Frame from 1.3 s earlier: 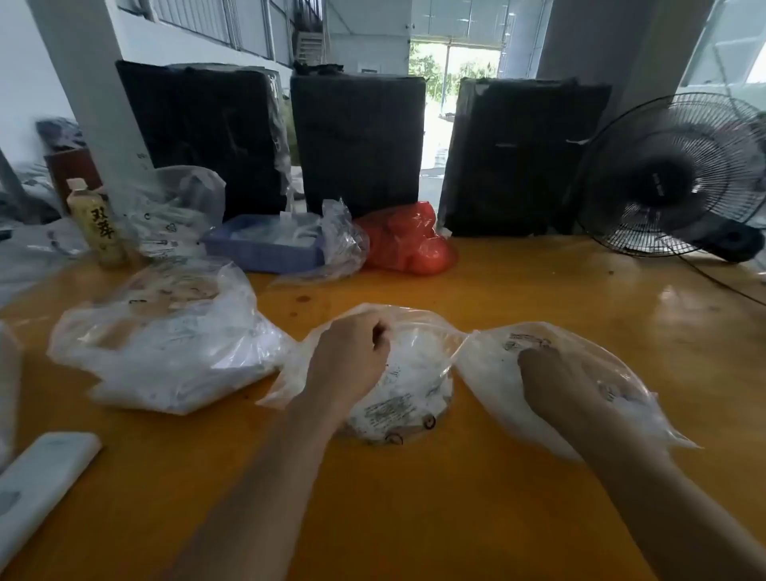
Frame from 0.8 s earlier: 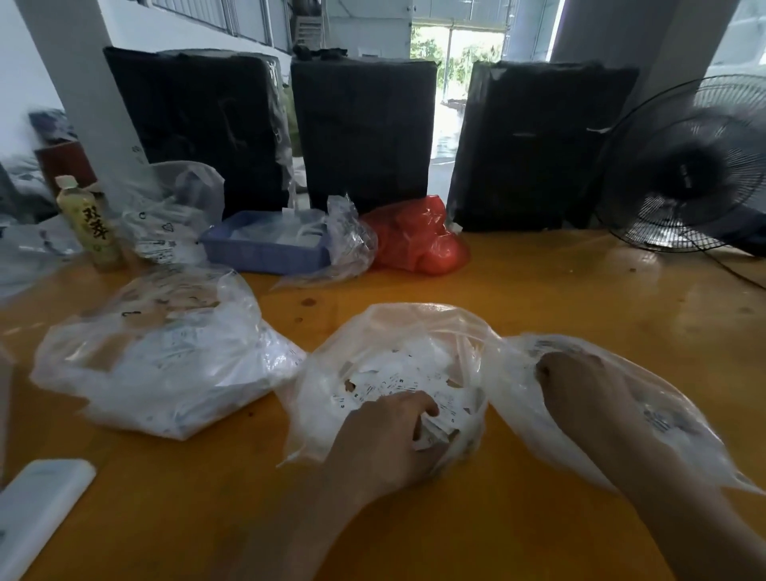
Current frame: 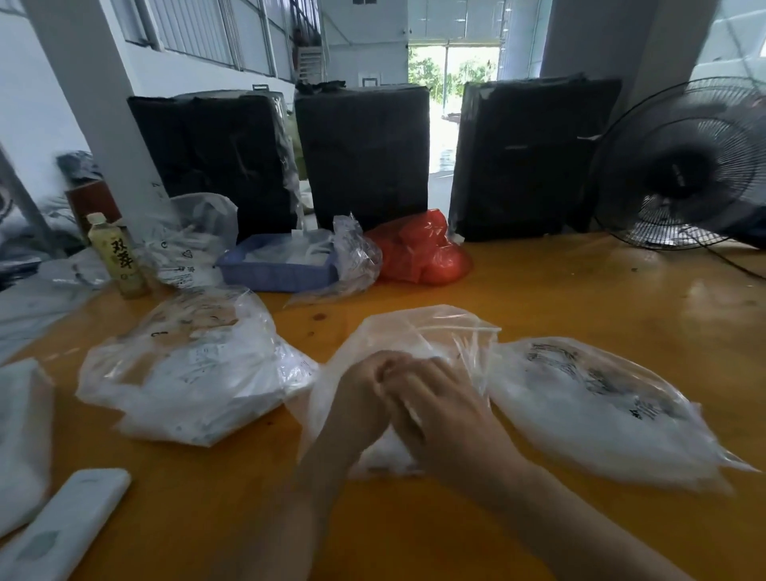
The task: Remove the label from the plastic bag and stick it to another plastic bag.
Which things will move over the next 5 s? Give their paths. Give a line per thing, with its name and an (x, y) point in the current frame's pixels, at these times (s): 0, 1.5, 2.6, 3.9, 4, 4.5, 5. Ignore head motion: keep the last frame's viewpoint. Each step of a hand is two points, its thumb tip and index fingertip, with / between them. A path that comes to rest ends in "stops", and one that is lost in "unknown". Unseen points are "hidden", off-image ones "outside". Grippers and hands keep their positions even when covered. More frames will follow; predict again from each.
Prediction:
white printed label: hidden hidden hidden (430, 380) (426, 376) (414, 382) (408, 391)
small clear plastic pouch: (385, 376) (402, 387) (382, 375) (399, 386) (400, 388) (404, 391) (406, 394)
left hand: (387, 367)/(409, 358) (392, 383)/(397, 379) (370, 365)/(372, 357) (388, 379)/(391, 375) (391, 381)/(395, 378) (400, 387)/(403, 379) (397, 386)/(402, 377)
right hand: (387, 399)/(381, 390) (403, 385)/(404, 385) (408, 393)/(419, 380) (442, 361)/(441, 351) (440, 362)/(439, 343) (429, 375)/(427, 363) (419, 384)/(409, 366)

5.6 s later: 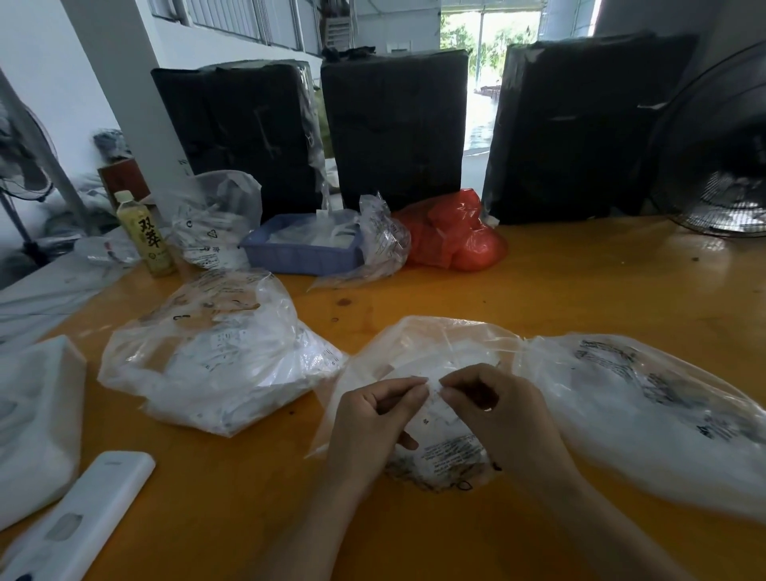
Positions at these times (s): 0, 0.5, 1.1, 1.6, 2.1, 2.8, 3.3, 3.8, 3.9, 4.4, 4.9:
white printed label: (431, 395) (367, 339) (189, 332) hidden hidden hidden hidden hidden hidden hidden hidden
white printed label: hidden hidden hidden hidden hidden hidden hidden (475, 365) (474, 370) (463, 376) (458, 383)
small clear plastic pouch: (431, 395) (367, 339) (189, 332) hidden hidden hidden hidden hidden hidden hidden hidden
small clear plastic pouch: hidden hidden hidden (521, 320) (448, 380) (431, 383) (431, 385) (436, 387) stops
left hand: (425, 382)/(427, 370) (356, 348)/(362, 317) (216, 345)/(234, 336) (327, 315)/(331, 305) (458, 382)/(458, 373) (425, 381)/(426, 376) (420, 384)/(425, 382) (425, 383)/(432, 381) (428, 384)/(433, 382) (432, 390)/(439, 381) (431, 390)/(437, 379)
right hand: (443, 392)/(442, 381) (484, 356)/(486, 352) (624, 385)/(610, 404) (536, 325)/(527, 352) (459, 367)/(468, 416) (460, 363)/(456, 362) (462, 367)/(458, 357) (470, 368)/(490, 328) (471, 366)/(476, 353) (463, 375)/(467, 369) (463, 376)/(465, 373)

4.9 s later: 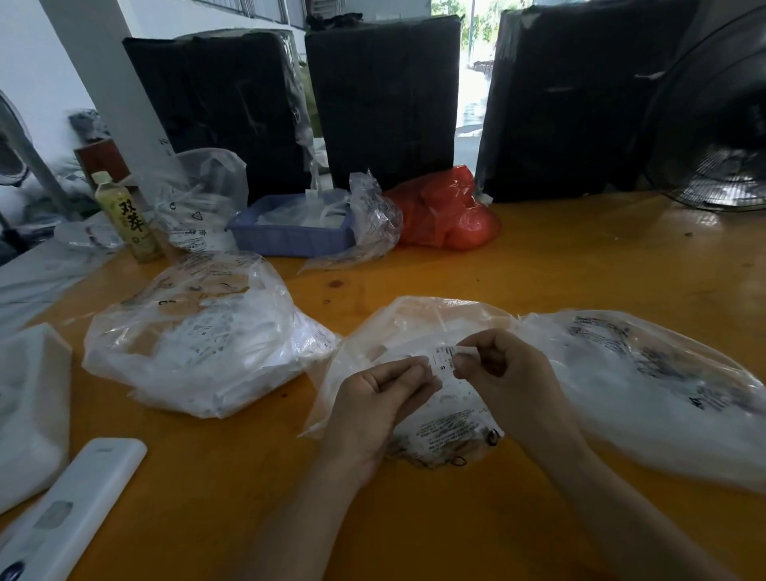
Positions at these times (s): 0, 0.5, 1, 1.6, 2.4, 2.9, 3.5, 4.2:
white printed label: (452, 361) (426, 376) (428, 378) (190, 308) (203, 315) (211, 320) stops
small clear plastic pouch: (433, 370) (426, 377) (428, 378) (188, 308) hidden hidden hidden hidden
small clear plastic pouch: hidden hidden hidden hidden (534, 323) (514, 314) (422, 365) (426, 372)
left hand: (425, 368)/(431, 358) (421, 363)/(425, 354) (423, 365)/(424, 347) (163, 319)/(178, 294) (273, 301)/(288, 287) (440, 362)/(449, 352) (414, 356)/(422, 360) (423, 369)/(414, 359)
right hand: (457, 355)/(459, 351) (449, 363)/(448, 352) (441, 370)/(436, 360) (597, 373)/(596, 378) (546, 308)/(548, 322) (538, 300)/(524, 315) (431, 376)/(429, 341) (433, 368)/(432, 374)

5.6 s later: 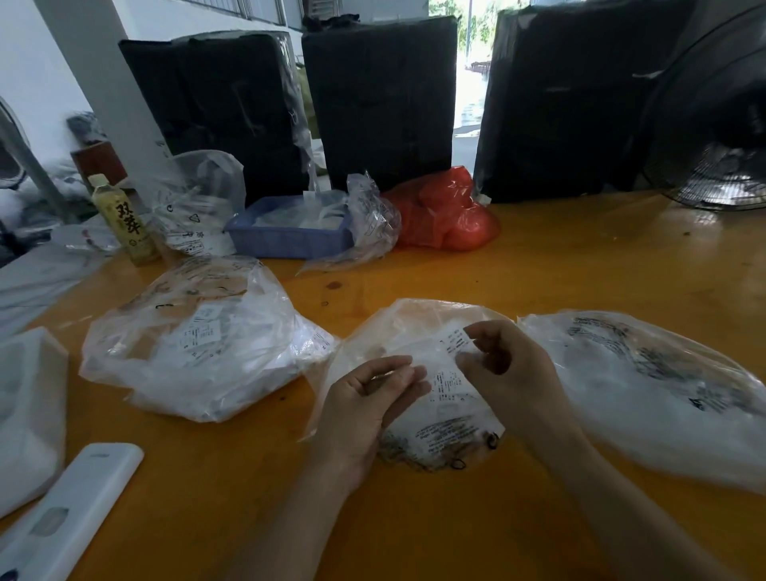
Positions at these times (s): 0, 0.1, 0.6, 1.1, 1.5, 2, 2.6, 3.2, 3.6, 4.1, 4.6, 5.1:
white printed label: (456, 344) (460, 343) (443, 359) (444, 364) (442, 364) (441, 363) (441, 369) (431, 379) (430, 383) (426, 370) (195, 341) (198, 347)
small clear plastic pouch: (421, 368) (423, 369) (431, 373) (432, 375) (432, 375) (433, 375) (430, 376) (430, 380) (430, 383) (426, 370) (195, 342) hidden
left hand: (412, 369)/(415, 360) (411, 364)/(416, 361) (425, 370)/(426, 357) (423, 373)/(427, 363) (425, 376)/(426, 359) (431, 381)/(425, 361) (426, 380)/(420, 360) (418, 376)/(417, 369) (415, 375)/(416, 365) (414, 376)/(405, 343) (186, 345)/(197, 327) (218, 332)/(220, 311)
right hand: (458, 351)/(467, 338) (463, 344)/(464, 344) (460, 352)/(448, 340) (462, 351)/(448, 339) (462, 353)/(448, 341) (462, 352)/(449, 338) (460, 358)/(444, 347) (447, 359)/(453, 336) (446, 365)/(443, 358) (451, 357)/(455, 345) (598, 370)/(600, 379) (583, 338)/(597, 358)

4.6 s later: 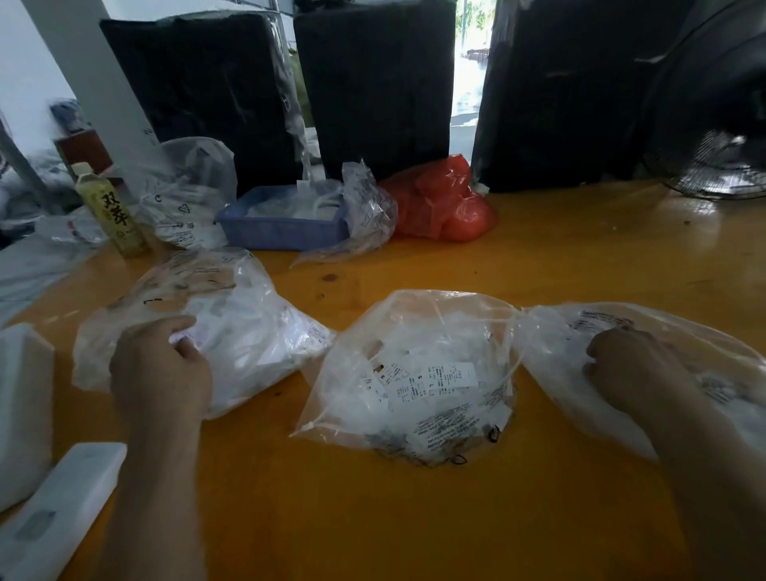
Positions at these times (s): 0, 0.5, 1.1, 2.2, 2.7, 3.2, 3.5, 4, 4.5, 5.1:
white printed label: (186, 337) (189, 343) (194, 350) stops
white printed label: hidden hidden hidden hidden hidden (452, 350) (460, 346) (453, 347) (466, 380) (458, 348)
small clear plastic pouch: hidden hidden (555, 283) (395, 365) (381, 358) (403, 367) (412, 367) (423, 372) stops
left hand: (176, 341)/(188, 321) (210, 327)/(211, 305) (402, 363)/(425, 356) (398, 363)/(403, 351) (399, 363)/(392, 360) (401, 367)/(397, 354) (396, 366)/(404, 360) (414, 375)/(413, 369) (418, 369)/(424, 365) (415, 367)/(415, 358)
right hand: (600, 362)/(602, 371) (585, 330)/(600, 350) (561, 282)/(556, 306) (586, 348)/(619, 368) (443, 363)/(443, 351) (460, 354)/(466, 355) (470, 343)/(460, 324) (469, 346)/(452, 339) (431, 370)/(437, 374) (471, 341)/(469, 302)

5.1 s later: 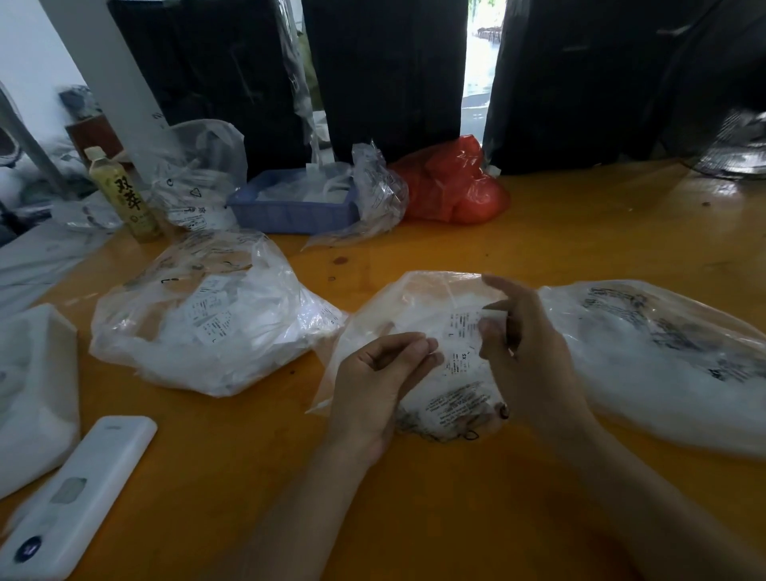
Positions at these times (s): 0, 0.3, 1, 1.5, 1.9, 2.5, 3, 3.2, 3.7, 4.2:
white printed label: (472, 325) (465, 324) (449, 350) (438, 360) (439, 345) (212, 298) (216, 297) stops
small clear plastic pouch: (438, 347) (440, 348) (437, 352) (436, 359) (439, 345) (212, 298) hidden hidden hidden hidden
small clear plastic pouch: hidden hidden hidden hidden hidden hidden (564, 304) (519, 294) (448, 346) (444, 343)
left hand: (428, 344)/(428, 336) (433, 350)/(433, 337) (428, 351)/(431, 337) (430, 348)/(431, 334) (423, 350)/(417, 322) (214, 331)/(222, 322) (207, 316)/(209, 284) (301, 301)/(310, 286) (455, 347)/(451, 339) (423, 332)/(438, 332)
right hand: (484, 319)/(483, 281) (485, 313)/(485, 299) (469, 336)/(462, 325) (449, 344)/(446, 334) (462, 334)/(465, 315) (613, 351)/(602, 353) (575, 297)/(579, 318) (517, 294)/(523, 298) (442, 364)/(447, 328) (452, 339)/(458, 345)

